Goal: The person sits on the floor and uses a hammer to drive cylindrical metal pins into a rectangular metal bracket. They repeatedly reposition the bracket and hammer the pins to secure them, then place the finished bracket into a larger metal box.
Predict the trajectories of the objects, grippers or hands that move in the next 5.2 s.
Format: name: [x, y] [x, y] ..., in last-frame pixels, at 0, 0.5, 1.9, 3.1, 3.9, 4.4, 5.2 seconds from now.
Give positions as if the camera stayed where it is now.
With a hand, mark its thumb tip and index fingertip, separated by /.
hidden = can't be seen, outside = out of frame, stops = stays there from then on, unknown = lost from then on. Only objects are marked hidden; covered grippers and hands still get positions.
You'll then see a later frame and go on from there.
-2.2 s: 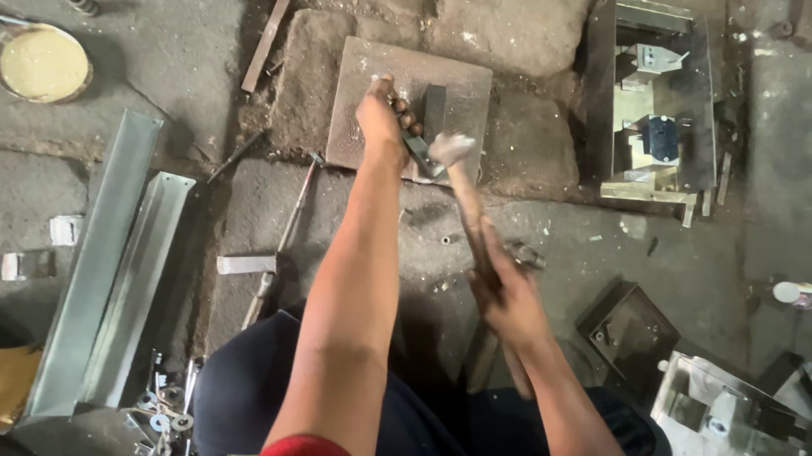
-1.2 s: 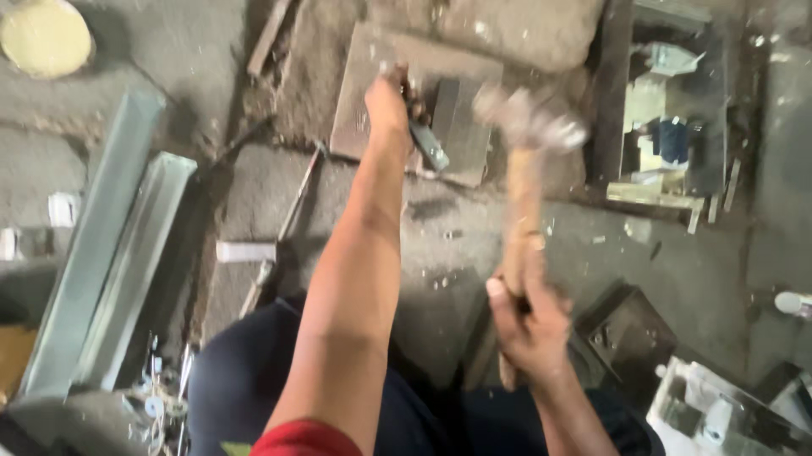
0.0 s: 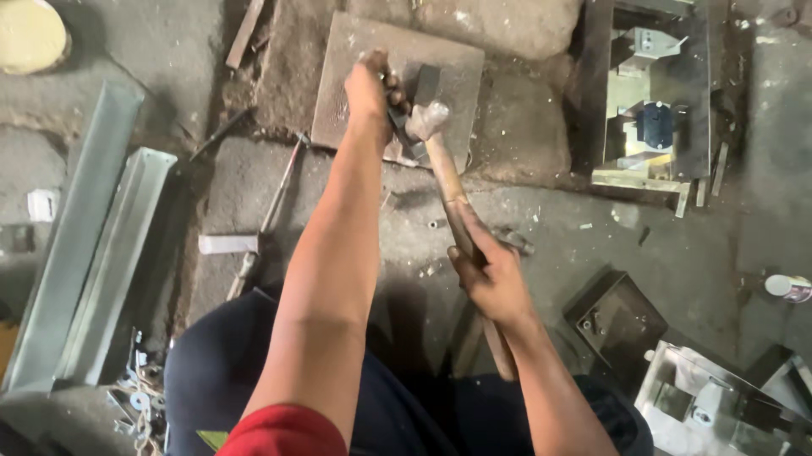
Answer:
large wooden-handled ball-peen hammer: [462, 231] [474, 249] [493, 240] stops
rectangular metal bracket: [398, 122] [399, 122] [395, 87] [416, 73] [40, 75] [217, 86] [451, 145]
shiny purplish metal pin: hidden hidden hidden outside outside outside [463, 84]
left hand: [383, 47]/[387, 67] [361, 27]/[375, 53] outside outside outside outside [441, 104]/[426, 57]
right hand: [456, 255]/[467, 210] [462, 273]/[480, 229] [425, 225]/[439, 193] [412, 159]/[420, 145] outside [415, 107]/[434, 90] [461, 156]/[453, 137]

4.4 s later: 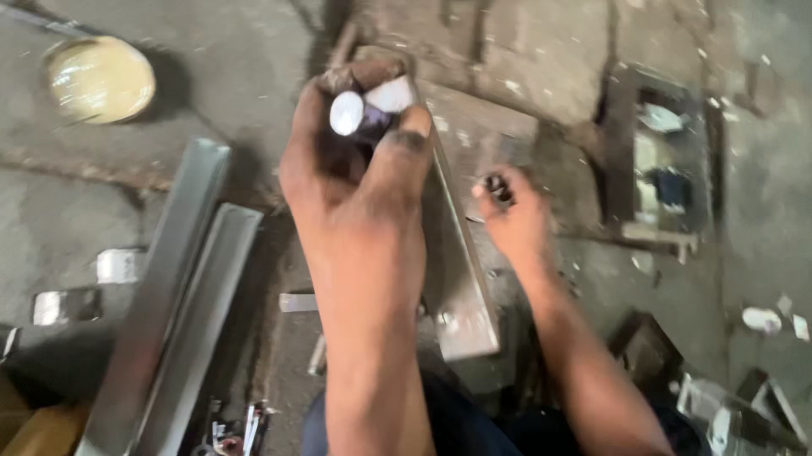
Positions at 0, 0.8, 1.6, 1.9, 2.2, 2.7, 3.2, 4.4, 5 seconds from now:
large wooden-handled ball-peen hammer: [560, 315] [560, 315] [560, 315] [560, 315] [560, 315] [560, 315] [560, 315] [568, 290] [608, 300]
rectangular metal bracket: [447, 234] [509, 224] [498, 182] [486, 182] [494, 178] [497, 177] [502, 173] [502, 159] [528, 207]
shiny purplish metal pin: [357, 117] [570, 184] [551, 153] [535, 149] [546, 148] [550, 151] [557, 149] [556, 140] hidden
dark hollow metal bushing: [499, 190] hidden [469, 204] [459, 203] hidden hidden hidden hidden hidden
short ribbed metal punch: hidden hidden [433, 183] [457, 189] [488, 189] [491, 193] [497, 199] [495, 189] [431, 153]
left hand: [408, 130]/[394, 87] [510, 192]/[495, 150] [445, 185]/[437, 179] [469, 191]/[466, 194] [490, 202]/[480, 191] [495, 203]/[485, 190] [491, 208]/[489, 197] [489, 195]/[493, 183] [461, 192]/[456, 189]
right hand: [477, 189]/[492, 173] [519, 233]/[504, 213] [505, 193]/[495, 190] [495, 189]/[487, 187] [493, 187]/[485, 186] [491, 185]/[483, 182] [507, 188]/[511, 172] [556, 286]/[571, 259] [605, 307]/[598, 287]

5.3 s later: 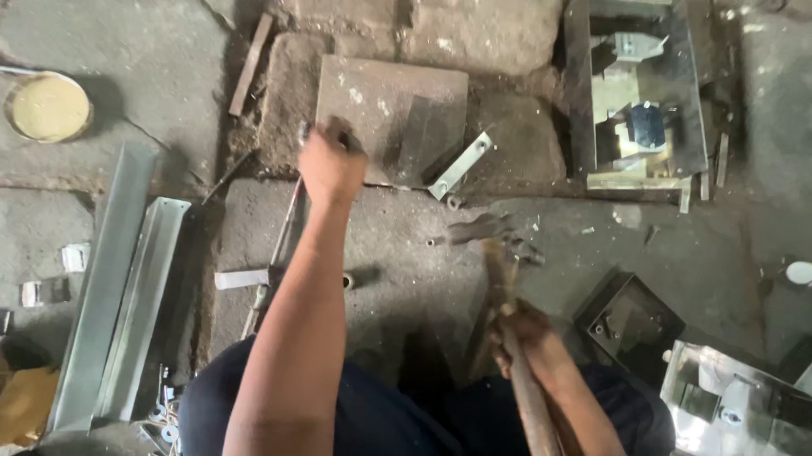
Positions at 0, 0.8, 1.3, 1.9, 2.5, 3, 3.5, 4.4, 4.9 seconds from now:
large wooden-handled ball-peen hammer: [513, 336] [499, 347] stops
rectangular metal bracket: [461, 166] [461, 166] [459, 184] [496, 231] [489, 191] [443, 197] [539, 200] [473, 205] [471, 210]
shiny purplish metal pin: hidden hidden hidden [465, 245] [506, 279] stops
dark hollow metal bushing: [454, 201] [422, 174] [415, 165] [415, 165] [415, 165] hidden hidden [430, 169] [424, 162]
short ribbed metal punch: [306, 132] [317, 95] [314, 141] [347, 152] [384, 164] hidden hidden hidden hidden
left hand: [348, 138]/[347, 133] [327, 92]/[332, 86] [306, 144]/[304, 126] [324, 124]/[324, 113] [386, 144]/[393, 150] [416, 163]/[411, 163] [449, 228]/[449, 230] [428, 168]/[424, 163] [418, 160]/[414, 150]
right hand: [502, 304]/[490, 304] [407, 183]/[420, 162] [484, 187]/[479, 168] [489, 235]/[478, 208] [488, 207]/[480, 190] [468, 219]/[463, 185] [548, 199]/[558, 178] [494, 224]/[487, 190] [486, 222]/[471, 196]

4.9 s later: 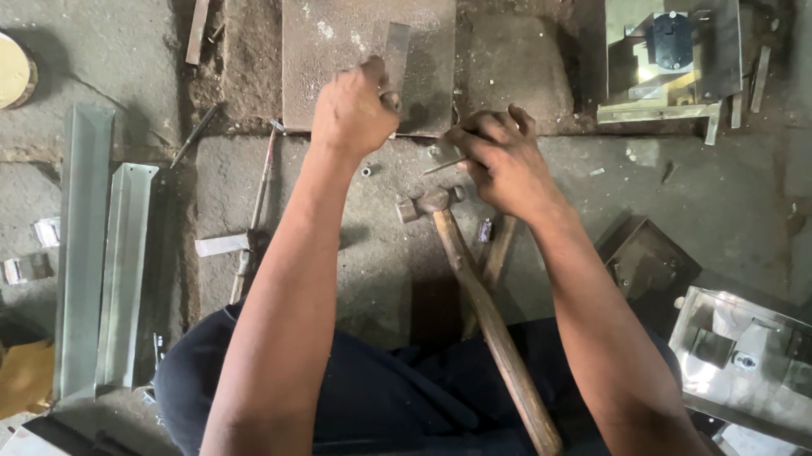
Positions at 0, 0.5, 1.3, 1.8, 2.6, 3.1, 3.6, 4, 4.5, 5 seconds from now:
large wooden-handled ball-peen hammer: [486, 310] [486, 310] [486, 310] [486, 310] [486, 310] [486, 310] [486, 310] [486, 310] [486, 310] [500, 252]
rectangular metal bracket: [448, 157] [464, 71] [427, 89] [424, 84] [432, 76] [436, 78] [415, 77] [416, 72] [409, 73] [408, 72]
dark hollow metal bushing: [391, 103] hidden hidden hidden hidden [404, 120] hidden hidden hidden hidden
short ribbed metal punch: hidden hidden hidden [399, 91] [411, 109] [368, 73] [400, 97] stops
left hand: [386, 100]/[381, 88] [423, 112]/[418, 120] [382, 98]/[390, 109] [409, 104]/[400, 87] [404, 126]/[403, 111] [381, 85]/[379, 84] [407, 114]/[395, 102] [407, 117]/[403, 98] [399, 115]/[400, 95] [391, 118]/[399, 95]
right hand: [468, 170]/[449, 141] [461, 91]/[488, 37] [425, 89]/[417, 86] [422, 86]/[415, 91] [423, 86]/[418, 89] [435, 80]/[435, 75] [414, 84]/[424, 74] [413, 79]/[420, 70] [459, 205]/[473, 181] [486, 268]/[515, 197]

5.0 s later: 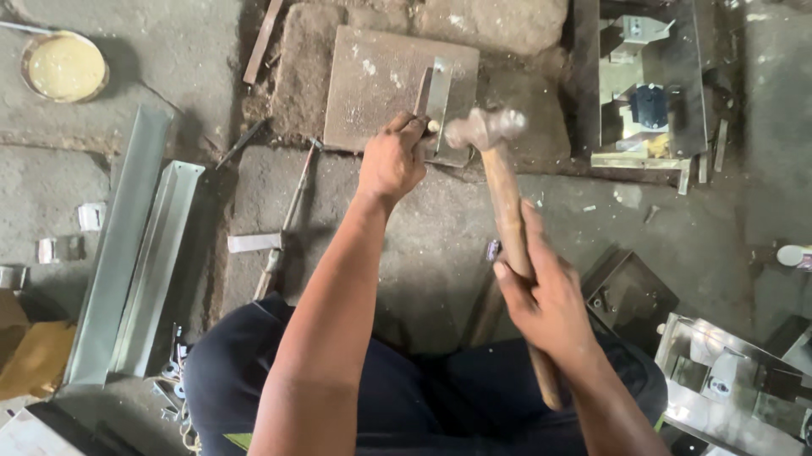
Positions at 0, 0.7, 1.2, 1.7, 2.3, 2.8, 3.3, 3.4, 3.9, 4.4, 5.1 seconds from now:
large wooden-handled ball-peen hammer: [515, 247] [504, 223] [504, 267] [490, 282] [490, 282] [490, 282] [488, 289] [489, 292] [490, 289] [489, 283] [532, 195]
rectangular metal bracket: [436, 106] [436, 104] [436, 106] [438, 97] [438, 82] [397, 94] [407, 104] [415, 104] [408, 108] [422, 112] [429, 108]
short ribbed metal punch: [433, 127] [432, 129] [434, 131] [434, 121] [448, 150] [459, 173] stops
left hand: [418, 142]/[427, 124] [422, 144]/[427, 125] [423, 143]/[429, 124] [426, 140]/[424, 112] [421, 119]/[408, 69] [383, 59]/[412, 79] [410, 79]/[416, 80] [416, 74]/[418, 77] [397, 75]/[401, 73] [419, 52]/[414, 65] [427, 52]/[429, 65]
right hand: [499, 265]/[528, 204] [492, 233]/[510, 177] [492, 269]/[517, 214] [479, 168]/[480, 159] [441, 122]/[439, 109] [484, 176]/[487, 158] [475, 289]/[476, 263] [474, 285]/[476, 267] [473, 284]/[475, 275] [481, 284]/[478, 261] [521, 211]/[524, 132]

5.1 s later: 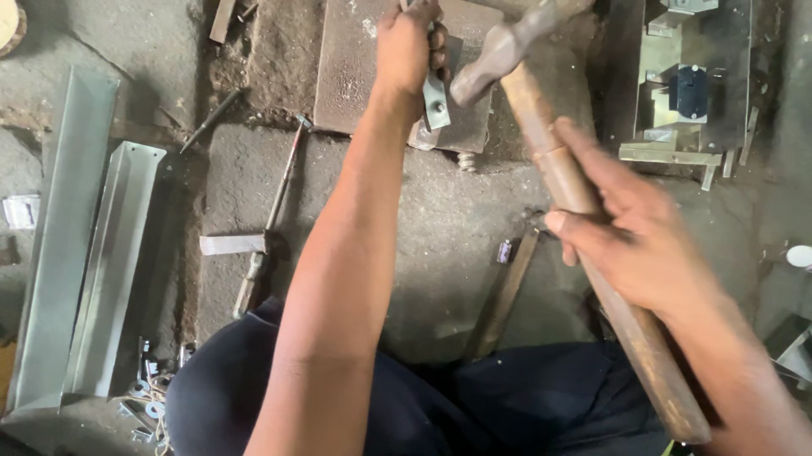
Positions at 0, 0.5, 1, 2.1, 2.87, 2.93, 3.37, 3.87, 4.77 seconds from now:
large wooden-handled ball-peen hammer: [591, 228] [566, 252] [557, 266] [644, 199] [543, 227] [520, 223] [507, 241] [523, 234] hidden
rectangular metal bracket: [431, 79] [434, 75] [429, 76] [415, 78] [420, 69] [424, 57] [417, 68] stops
left hand: [433, 5]/[435, 23] [444, 2]/[443, 21] [410, 0]/[417, 18] [387, 5]/[400, 29] outside/[401, 12] stops
right hand: [548, 224]/[560, 126] [531, 237]/[531, 151] [535, 269]/[558, 191] [566, 234]/[614, 180] [511, 218]/[521, 210] [500, 233]/[512, 227] [506, 241]/[515, 225] [525, 247]/[535, 249] [503, 217]/[518, 202]

